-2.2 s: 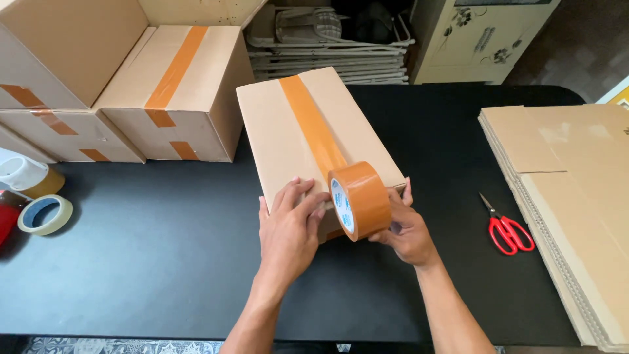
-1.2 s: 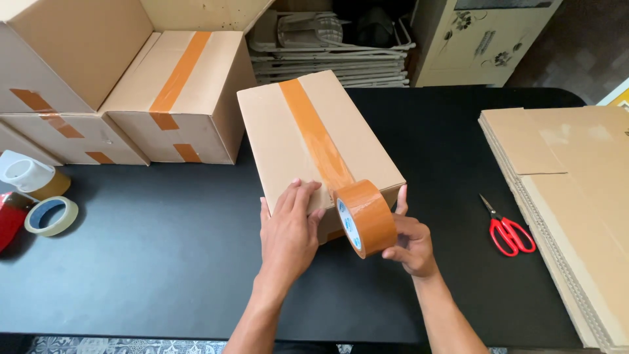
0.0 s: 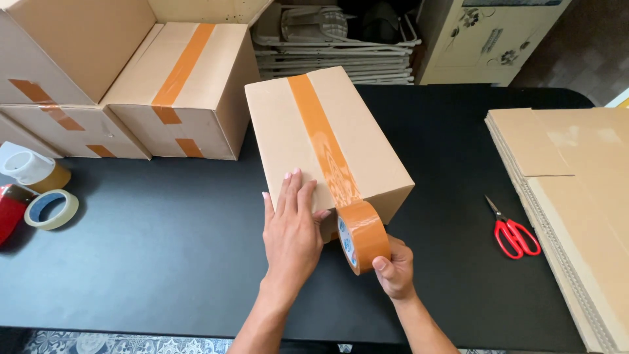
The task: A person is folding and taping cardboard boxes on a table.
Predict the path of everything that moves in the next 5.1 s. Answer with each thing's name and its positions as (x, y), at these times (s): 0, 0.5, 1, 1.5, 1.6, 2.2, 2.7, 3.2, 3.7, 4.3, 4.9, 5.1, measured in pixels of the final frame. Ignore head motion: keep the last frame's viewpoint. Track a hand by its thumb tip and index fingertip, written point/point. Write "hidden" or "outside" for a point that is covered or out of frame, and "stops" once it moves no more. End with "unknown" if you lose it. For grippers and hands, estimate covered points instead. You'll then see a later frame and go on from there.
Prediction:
taped cardboard box: (326, 148) (327, 146) (322, 155) (322, 165) (323, 167) (326, 173) (325, 173) (331, 160) (326, 152) (326, 152) (320, 147) (320, 147)
orange-brown packing tape roll: (363, 237) (362, 238) (364, 240) (370, 247) (376, 250) (384, 263) (375, 271) (378, 278) (352, 257) (355, 252) stops
left hand: (320, 208)/(313, 185) (322, 210)/(315, 180) (338, 180)/(350, 163) (302, 95)/(297, 80) (301, 85)/(290, 79) (293, 77)/(281, 95) (295, 79)/(284, 99) (381, 273)/(390, 215) (310, 222)/(316, 216) (365, 269)/(327, 223) (368, 272)/(336, 229) (362, 263)/(332, 228)
right hand: (376, 257)/(373, 265) (376, 259)/(363, 259) (380, 260)/(363, 255) (386, 264)/(371, 259) (391, 266)/(381, 272) (408, 276)/(394, 283) (386, 273)/(402, 292) (390, 280)/(385, 289) (365, 275)/(357, 261) (377, 258)/(379, 237) (331, 204)/(337, 167) (331, 207)/(336, 166)

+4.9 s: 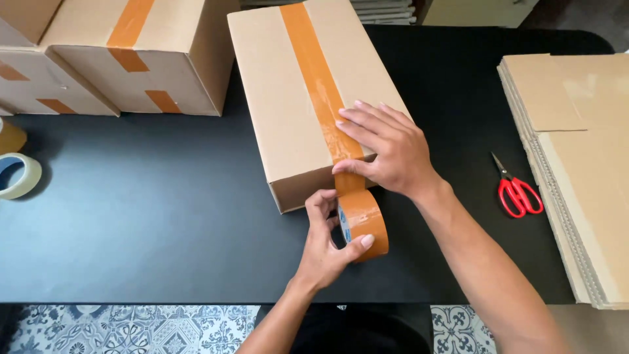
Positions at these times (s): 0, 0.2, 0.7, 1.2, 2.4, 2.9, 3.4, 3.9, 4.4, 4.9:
red-handled scissors: (514, 190) (514, 190) (514, 190) (514, 190) (514, 190) (514, 190) (514, 190) (513, 189) (512, 189) (489, 202)
left hand: (371, 241)/(335, 195) (365, 232)/(331, 193) (361, 227)/(347, 196) (358, 228)/(352, 200) (354, 218)/(346, 191) (353, 215)/(346, 187) (353, 216)/(346, 188) (351, 214)/(345, 188) (352, 213)/(353, 187) (349, 212)/(352, 190)
right hand: (330, 168)/(337, 125) (331, 171)/(335, 124) (331, 169)/(336, 124) (327, 171)/(335, 122) (326, 171)/(336, 128) (341, 166)/(336, 134) (337, 159)/(334, 133) (499, 147)/(501, 132) (516, 206)/(529, 178) (480, 218)/(479, 183)

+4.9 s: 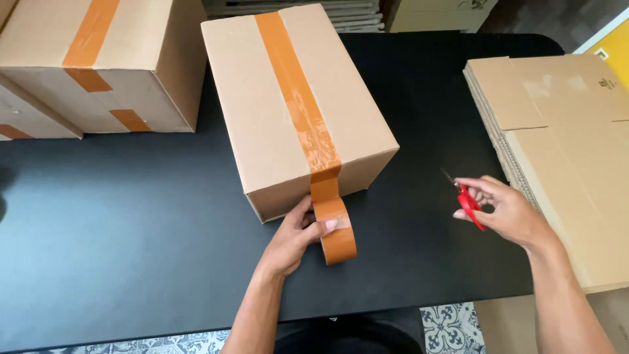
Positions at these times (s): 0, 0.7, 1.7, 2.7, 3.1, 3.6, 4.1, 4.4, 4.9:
orange-brown packing tape roll: (335, 232) (332, 231) (332, 230) (197, 247) (169, 237) (170, 236) (158, 237) stops
red-handled scissors: (466, 202) (389, 199) (375, 197) (476, 196) (476, 180) (475, 180) (486, 182) stops
left hand: (332, 223)/(334, 200) (337, 228)/(332, 196) (334, 226)/(333, 195) (211, 250)/(194, 223) (185, 220)/(170, 213) (200, 217)/(143, 184) (298, 181)/(296, 159) (298, 175)/(296, 161) (297, 175)/(294, 161)
right hand: (458, 218)/(455, 184) (383, 217)/(381, 187) (371, 211)/(362, 191) (480, 204)/(472, 183) (477, 186)/(485, 171) (480, 187)/(485, 172) (368, 201)/(372, 173) (307, 222)/(309, 190) (309, 235)/(307, 204)

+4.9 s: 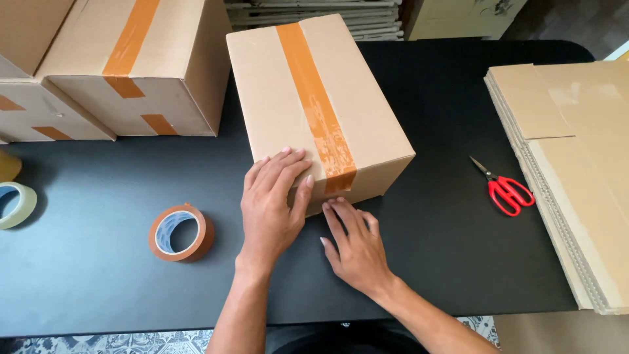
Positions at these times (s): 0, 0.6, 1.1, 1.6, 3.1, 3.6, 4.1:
left hand: (313, 178)/(311, 164) (314, 176)/(311, 164) (314, 175)/(311, 163) (312, 174)/(311, 163) (335, 175)/(328, 154) (326, 173)/(319, 161) (349, 184)/(334, 161)
right hand: (324, 238)/(323, 207) (331, 228)/(343, 186) (326, 230)/(325, 191) (328, 229)/(328, 192) (335, 179)/(345, 144) (327, 170)/(343, 145) (347, 166)/(345, 147)

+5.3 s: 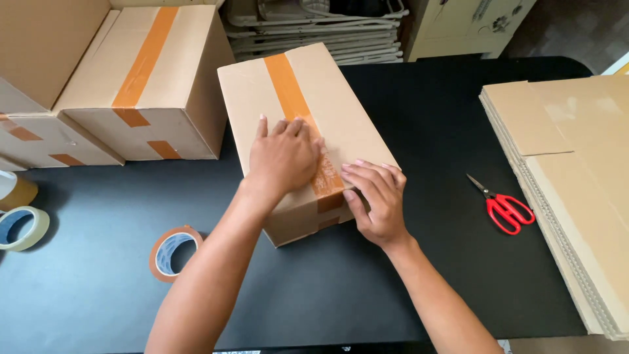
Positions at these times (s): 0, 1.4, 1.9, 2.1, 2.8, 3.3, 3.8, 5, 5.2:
taped cardboard box: (305, 141) (339, 157) (353, 163) (360, 162) (360, 170) (360, 170) (359, 171) (340, 181) (344, 179)
left hand: (321, 141)/(305, 127) (282, 79)/(276, 85) (282, 99)/(272, 112) (275, 117)/(273, 99) (266, 125)/(266, 105) (267, 125)/(266, 110) (262, 127)/(273, 133) (184, 135)/(229, 135) (211, 137)/(243, 140)
right hand: (341, 191)/(340, 174) (427, 161)/(413, 158) (452, 137)/(461, 110) (448, 133)/(461, 110) (264, 176)/(282, 152) (347, 161)/(350, 146) (437, 151)/(431, 162) (484, 164)/(433, 171) (473, 161)/(430, 183)

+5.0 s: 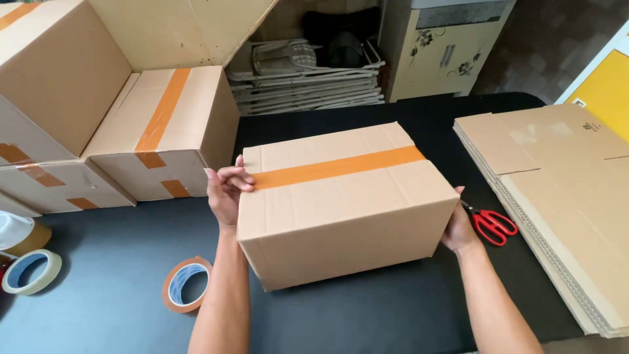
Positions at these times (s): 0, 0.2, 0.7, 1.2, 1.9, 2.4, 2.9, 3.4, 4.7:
taped cardboard box: (342, 202) (346, 200) (347, 200) (342, 200) (345, 199) (339, 201) (339, 202) (320, 191) (330, 190)
left hand: (205, 170)/(243, 169) (228, 171)/(255, 172) (263, 183)/(238, 151) (266, 193)/(243, 150) (260, 188)/(243, 153) (261, 193)/(241, 155) (264, 210)/(232, 172) (291, 250)/(248, 229) (282, 270)/(262, 233)
right hand: (462, 179)/(420, 189) (452, 177)/(419, 198) (432, 171)/(417, 174) (407, 155)/(418, 164) (268, 215)/(266, 197) (410, 181)/(410, 172) (443, 179)/(444, 168) (378, 174)/(362, 188) (367, 263)/(374, 241)

